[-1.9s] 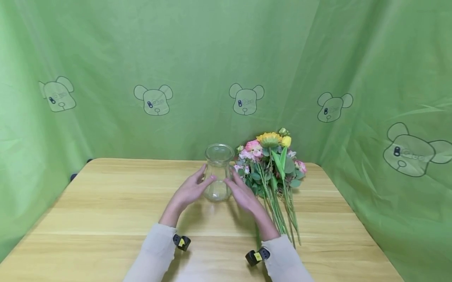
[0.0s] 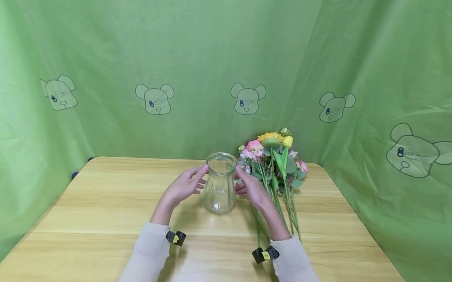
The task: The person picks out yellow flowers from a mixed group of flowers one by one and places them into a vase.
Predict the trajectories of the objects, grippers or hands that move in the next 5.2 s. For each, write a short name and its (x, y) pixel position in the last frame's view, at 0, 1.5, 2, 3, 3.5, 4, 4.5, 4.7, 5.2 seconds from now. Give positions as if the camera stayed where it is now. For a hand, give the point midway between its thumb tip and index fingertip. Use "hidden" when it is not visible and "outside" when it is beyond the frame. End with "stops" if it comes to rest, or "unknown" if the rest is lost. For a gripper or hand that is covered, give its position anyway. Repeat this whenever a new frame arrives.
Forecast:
yellow sunflower with bare stem: (270, 141) (270, 141) (270, 141) (270, 141) (270, 141) (270, 141) (273, 128) (276, 121) (274, 108)
right hand: (246, 172) (246, 171) (246, 172) (282, 162) (281, 170) (280, 167) (282, 155) (282, 149) (274, 138)

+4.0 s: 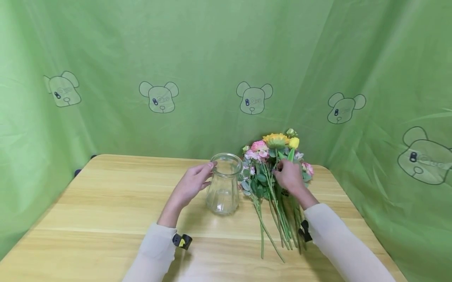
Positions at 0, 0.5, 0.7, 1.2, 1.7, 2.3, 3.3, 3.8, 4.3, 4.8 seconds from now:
yellow sunflower with bare stem: (276, 142) (280, 129) (283, 122) (282, 109) (294, 95) (290, 97) (238, 111) (222, 119) (214, 125) (212, 125)
right hand: (286, 169) (288, 156) (288, 151) (280, 139) (283, 123) (276, 122) (244, 147) (237, 154) (232, 158) (232, 155)

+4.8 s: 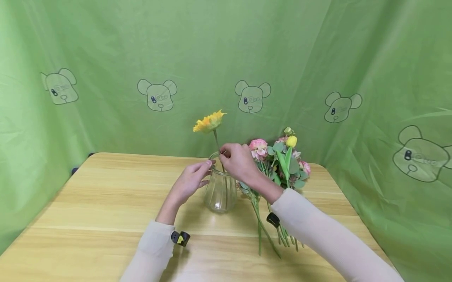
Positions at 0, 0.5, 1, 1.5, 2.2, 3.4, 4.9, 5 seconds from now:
yellow tulip with green leaves: (287, 159) (287, 159) (287, 159) (287, 159) (287, 159) (288, 157) (287, 144) (285, 140)
right hand: (230, 154) (230, 154) (230, 153) (234, 150) (270, 137) (296, 172) (296, 168) (293, 163)

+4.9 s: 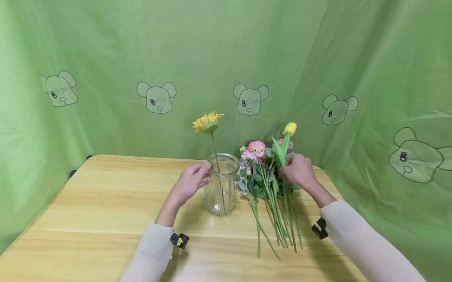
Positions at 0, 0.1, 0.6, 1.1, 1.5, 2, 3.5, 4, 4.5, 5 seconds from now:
yellow tulip with green leaves: (285, 146) (282, 142) (275, 132) (271, 124) (278, 114) (276, 107) (224, 129) (219, 135) stops
right hand: (294, 169) (291, 165) (280, 153) (276, 145) (278, 130) (271, 124) (233, 154) (233, 159) (234, 157) (236, 153)

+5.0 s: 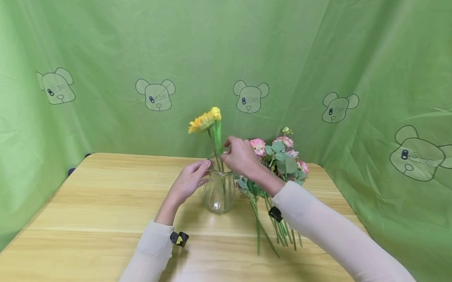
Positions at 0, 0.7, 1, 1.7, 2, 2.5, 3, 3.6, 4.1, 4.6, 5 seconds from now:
bunch of pink flowers with leaves: (270, 151) (270, 151) (270, 151) (270, 151) (271, 150) (273, 146) (288, 137) (301, 151) stops
right hand: (235, 151) (270, 153) (275, 170) (275, 183) (280, 184) (281, 179) (288, 171) (306, 180) (307, 186) (305, 183) (294, 178)

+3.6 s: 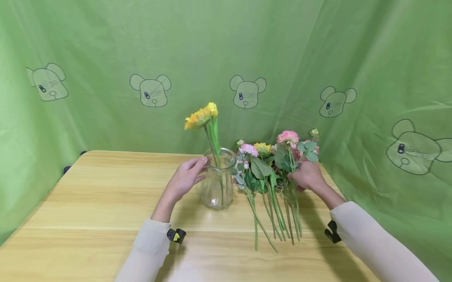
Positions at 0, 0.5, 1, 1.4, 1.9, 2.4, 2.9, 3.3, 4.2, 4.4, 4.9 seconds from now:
yellow sunflower with leafy stem: (262, 150) (262, 150) (262, 150) (262, 150) (262, 150) (262, 150) (261, 148) (262, 146) (266, 128) (267, 122) (286, 106)
right hand: (303, 176) (304, 182) (302, 178) (291, 174) (278, 178) (277, 179) (278, 177) (278, 174) (278, 165) (276, 161) (279, 141)

